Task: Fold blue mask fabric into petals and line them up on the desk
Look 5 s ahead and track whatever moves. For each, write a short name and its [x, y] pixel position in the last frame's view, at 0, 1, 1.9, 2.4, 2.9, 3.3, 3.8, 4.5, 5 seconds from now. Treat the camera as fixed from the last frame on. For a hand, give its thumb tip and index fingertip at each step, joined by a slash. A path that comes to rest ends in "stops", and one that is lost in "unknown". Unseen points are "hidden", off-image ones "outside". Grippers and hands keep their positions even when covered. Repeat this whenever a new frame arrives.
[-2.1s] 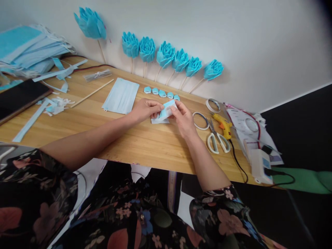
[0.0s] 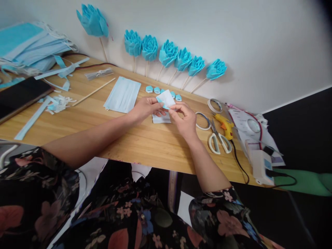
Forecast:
small blue and white mask fabric piece: [166, 99] [168, 101] [172, 105] [168, 114] [165, 113] [166, 112] [167, 112] [169, 101] [170, 102]
left hand: [167, 104]/[166, 107] [168, 111]/[169, 97] [168, 105]/[167, 108] [167, 109]/[166, 114] [168, 106]/[166, 112] [165, 105]/[165, 110] [167, 104]/[164, 109] [167, 106]/[163, 110] [167, 108]/[164, 112]
right hand: [170, 110]/[169, 110] [169, 108]/[171, 97] [166, 110]/[168, 104] [170, 109]/[171, 108] [172, 113]/[166, 112] [177, 104]/[168, 103] [171, 106]/[170, 112] [171, 108]/[172, 102] [172, 108]/[172, 110]

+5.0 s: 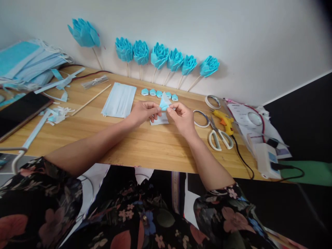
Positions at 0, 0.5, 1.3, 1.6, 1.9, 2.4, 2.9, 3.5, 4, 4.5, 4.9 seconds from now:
small blue and white mask fabric piece: [165, 103] [165, 104] [167, 108] [165, 109] [166, 109] [166, 109] [166, 113] [167, 116] [165, 117] [166, 116] [165, 113]
left hand: [163, 109]/[160, 114] [162, 111]/[159, 115] [160, 106]/[160, 111] [163, 109]/[160, 113] [163, 109]/[160, 113] [163, 111]/[160, 114] [166, 110]/[160, 115] [168, 113]/[161, 120] [164, 110]/[161, 117] [167, 110]/[162, 117] [164, 107]/[160, 114]
right hand: [167, 108]/[168, 111] [165, 109]/[167, 104] [166, 108]/[169, 110] [165, 108]/[167, 111] [164, 109]/[168, 114] [164, 108]/[167, 113] [169, 110]/[167, 100] [167, 108]/[167, 109] [167, 112]/[165, 111] [167, 113]/[164, 111] [175, 101]/[167, 100]

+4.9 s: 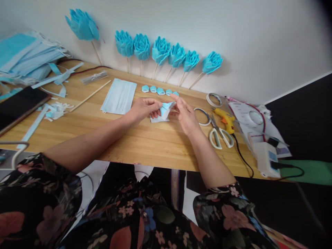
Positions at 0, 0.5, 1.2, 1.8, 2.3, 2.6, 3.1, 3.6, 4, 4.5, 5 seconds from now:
small blue and white mask fabric piece: [165, 110] [166, 110] [166, 106] [168, 102] [166, 102] [165, 105] [163, 101] [163, 102] [164, 104] [166, 104] [167, 106]
right hand: [177, 98]/[168, 97] [167, 105]/[166, 99] [174, 99]/[166, 97] [168, 104]/[171, 92] [167, 105]/[168, 95] [172, 101]/[170, 100] [166, 111]/[165, 99] [167, 106]/[167, 108] [166, 106]/[168, 106] [165, 108]/[165, 100] [167, 106]/[167, 101]

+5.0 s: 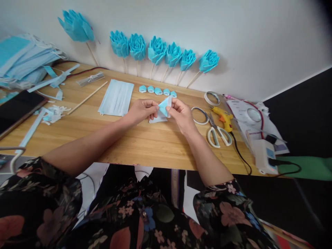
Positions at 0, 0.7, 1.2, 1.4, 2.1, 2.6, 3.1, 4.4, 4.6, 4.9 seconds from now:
small blue and white mask fabric piece: [164, 107] [161, 102] [161, 103] [161, 103] [160, 103] [161, 104] [162, 105] [162, 114] stops
left hand: [159, 108]/[158, 112] [162, 103]/[154, 110] [163, 106]/[155, 113] [162, 107]/[156, 113] [161, 103]/[153, 111] [163, 106]/[154, 112] [164, 108]/[155, 114] [164, 118]/[157, 120] [165, 116]/[158, 119] [166, 113]/[159, 117]
right hand: [165, 107]/[164, 102] [169, 104]/[168, 96] [163, 108]/[163, 110] [163, 108]/[164, 111] [161, 114]/[162, 100] [160, 111]/[161, 113] [161, 110]/[166, 108] [161, 110]/[161, 110] [164, 109]/[161, 110] [166, 109]/[157, 108]

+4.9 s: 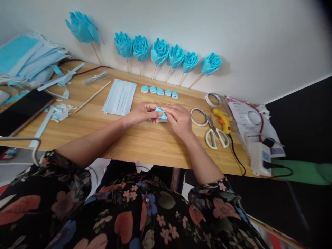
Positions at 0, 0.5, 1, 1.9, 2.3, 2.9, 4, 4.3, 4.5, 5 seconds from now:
left hand: [166, 116]/[159, 118] [166, 112]/[158, 116] [165, 118]/[158, 120] [167, 113]/[158, 119] [163, 112]/[156, 116] [164, 111]/[156, 116] [165, 114]/[158, 115] [163, 110]/[156, 112] [163, 110]/[156, 112] [160, 110]/[158, 112]
right hand: [166, 111]/[158, 110] [167, 109]/[161, 103] [162, 112]/[162, 110] [167, 111]/[159, 110] [166, 109]/[158, 106] [168, 106]/[163, 116] [161, 111]/[166, 118] [163, 109]/[163, 116] [160, 112]/[163, 116] [162, 110]/[166, 116]

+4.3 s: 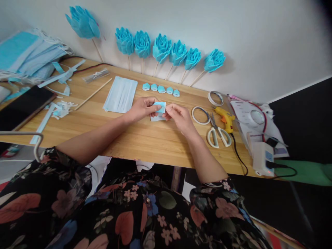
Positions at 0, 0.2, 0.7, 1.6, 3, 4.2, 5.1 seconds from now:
small blue and white mask fabric piece: [160, 108] [161, 108] [162, 109] [160, 110] [161, 108] [156, 114] [166, 131]
thin white tape roll: [201, 116] [201, 116] [201, 116] [201, 116] [176, 117] [170, 127] [176, 126]
left hand: [165, 108]/[158, 110] [164, 108]/[158, 110] [162, 108]/[159, 110] [165, 111]/[158, 112] [163, 111]/[165, 110] [158, 116]/[153, 116] [172, 139]/[163, 133]
right hand: [165, 107]/[164, 114] [162, 110]/[165, 114] [164, 107]/[167, 114] [163, 107]/[166, 115] [189, 126]/[187, 122] [180, 130]/[175, 124] [184, 133]/[179, 127]

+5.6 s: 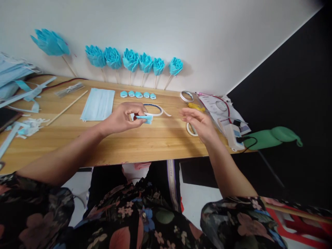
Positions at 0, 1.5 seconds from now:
small blue and white mask fabric piece: [145, 120] [135, 100]
thin white tape roll: [151, 110] [145, 97]
white-handled scissors: [191, 127] [181, 121]
left hand: [150, 124]/[142, 123] [140, 100]/[131, 108]
right hand: [186, 116]/[182, 110] [174, 127]/[177, 114]

